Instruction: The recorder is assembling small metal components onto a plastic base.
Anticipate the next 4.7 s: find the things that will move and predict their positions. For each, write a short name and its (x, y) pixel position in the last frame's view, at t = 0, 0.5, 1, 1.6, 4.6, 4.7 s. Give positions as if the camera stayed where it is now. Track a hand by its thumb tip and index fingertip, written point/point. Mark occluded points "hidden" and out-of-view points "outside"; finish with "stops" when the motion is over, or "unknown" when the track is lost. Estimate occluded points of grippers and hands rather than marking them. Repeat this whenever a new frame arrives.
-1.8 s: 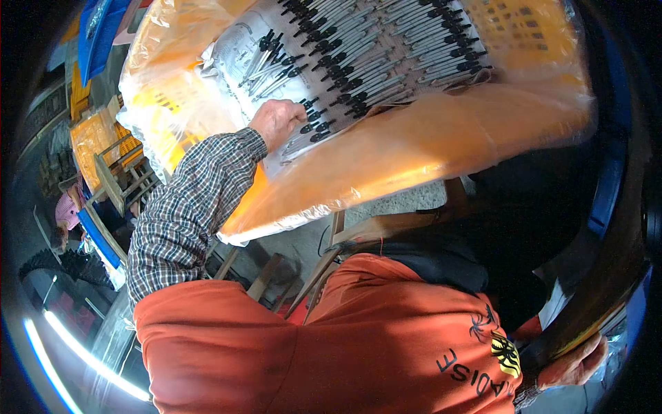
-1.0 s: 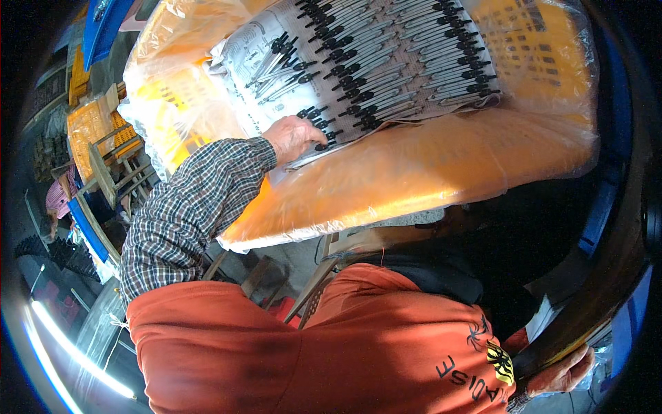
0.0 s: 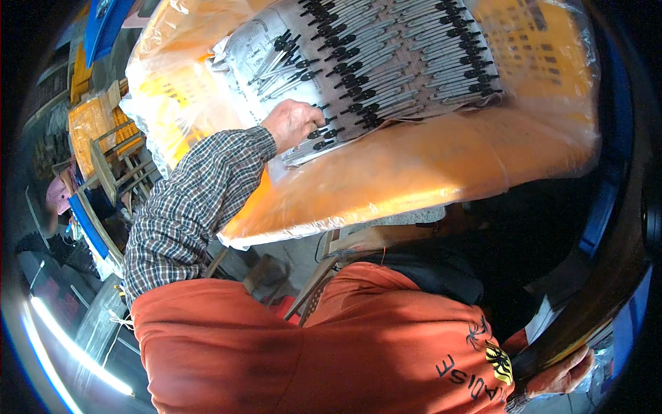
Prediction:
left hand: (312, 125)/(320, 123) (306, 105)/(314, 100) (309, 102)/(312, 100) (285, 84)/(287, 80) (271, 83)/(272, 78) (270, 83)/(271, 78)

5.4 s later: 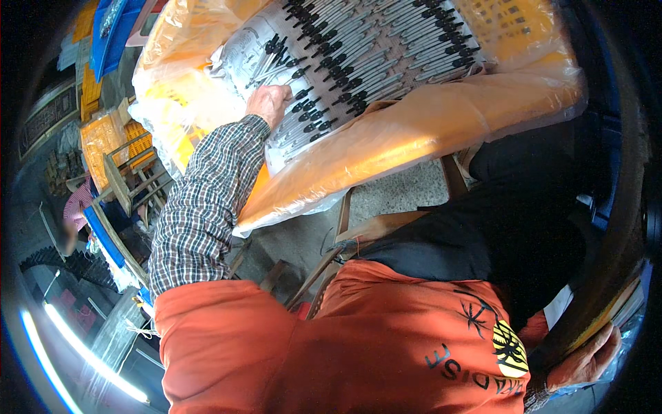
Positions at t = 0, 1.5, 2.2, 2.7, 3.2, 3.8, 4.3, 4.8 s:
silver rod with black plastic tip: (286, 83) (286, 82) (278, 106) stops
left hand: (283, 100)/(284, 96) (287, 82)/(284, 75) (273, 101)/(274, 102) (273, 101)/(274, 100) (274, 101)/(275, 102) (274, 100)/(276, 98) (280, 98)/(287, 88) (275, 100)/(279, 92)

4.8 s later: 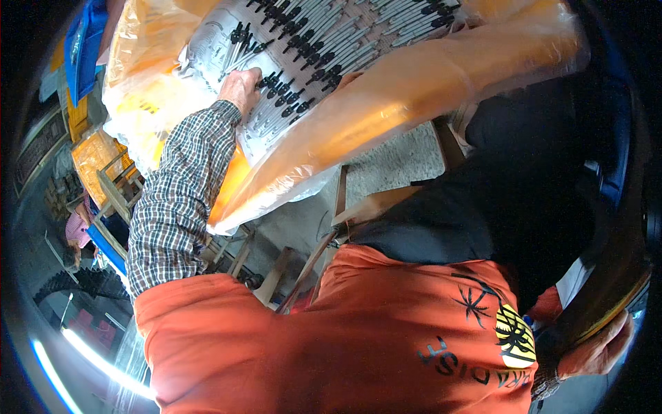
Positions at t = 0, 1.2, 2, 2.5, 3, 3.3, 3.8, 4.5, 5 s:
silver rod with black plastic tip: (246, 58) (246, 58) (248, 59) (253, 69) (251, 73) (253, 82) (260, 83) (257, 84) (255, 86)
left hand: (252, 89)/(255, 81) (240, 78)/(241, 74) (244, 67)/(243, 56) (256, 75)/(253, 72) (253, 80)/(250, 76) (250, 80)/(249, 75) (256, 79)/(256, 75) (253, 79)/(259, 69) (240, 70)/(238, 66)

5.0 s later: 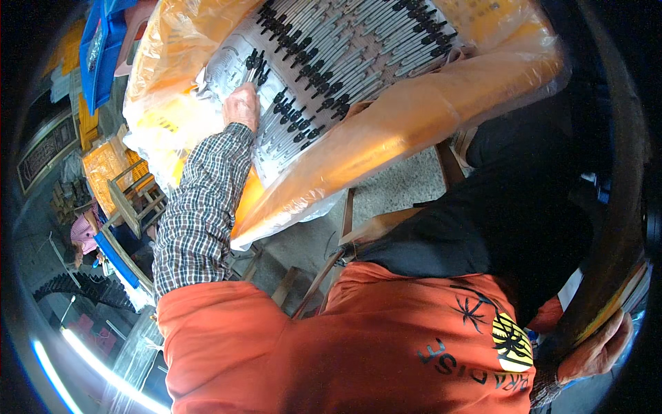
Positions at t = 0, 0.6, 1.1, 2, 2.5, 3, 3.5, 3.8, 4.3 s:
silver rod with black plastic tip: (254, 90) (263, 103) (265, 107) stops
silver rod with black plastic tip: hidden (254, 78) (254, 78) (254, 78) (254, 78) (254, 78) (257, 75) (265, 91) (265, 93)
left hand: (257, 94)/(255, 90) (261, 101)/(261, 97) (263, 105)/(262, 103) (259, 113)/(257, 108) (257, 110)/(256, 105) (250, 82)/(245, 77) (252, 86)/(246, 81) (258, 99)/(255, 95) (256, 98)/(256, 93)

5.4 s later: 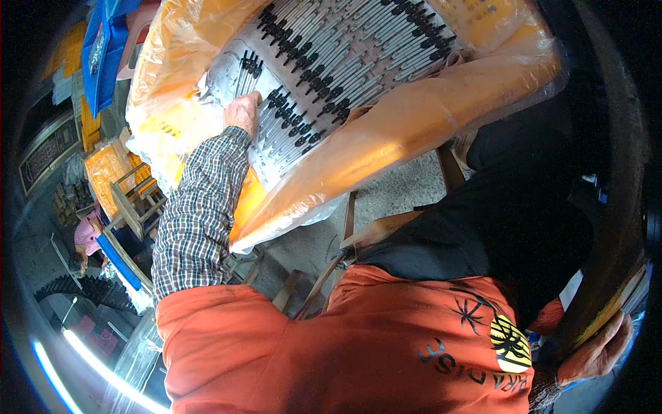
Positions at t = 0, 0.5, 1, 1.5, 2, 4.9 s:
silver rod with black plastic tip: (251, 84) (251, 84) (251, 84) (251, 84) (251, 86) (258, 106)
left hand: (254, 104)/(257, 100) (260, 100)/(267, 93) (256, 98)/(260, 89) (251, 91)/(247, 84) (251, 90)/(248, 82) (250, 92)/(253, 86)

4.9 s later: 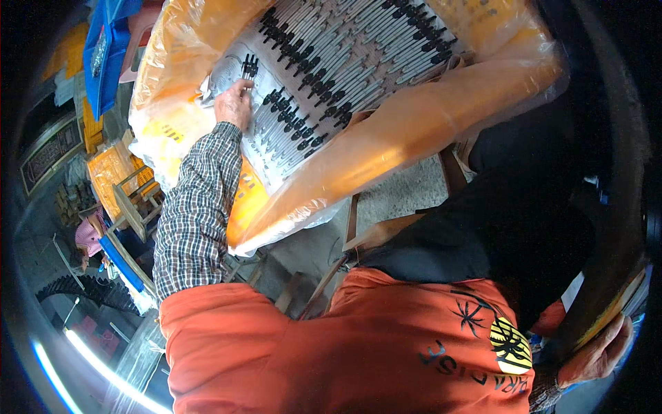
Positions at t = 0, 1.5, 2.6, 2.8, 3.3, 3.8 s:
silver rod with black plastic tip: (247, 84) (258, 99) stops
left hand: (250, 95)/(253, 89) (252, 103)/(251, 97) (237, 88)/(234, 85) (238, 88)/(233, 84) (237, 84)/(235, 78) (241, 94)/(238, 87)

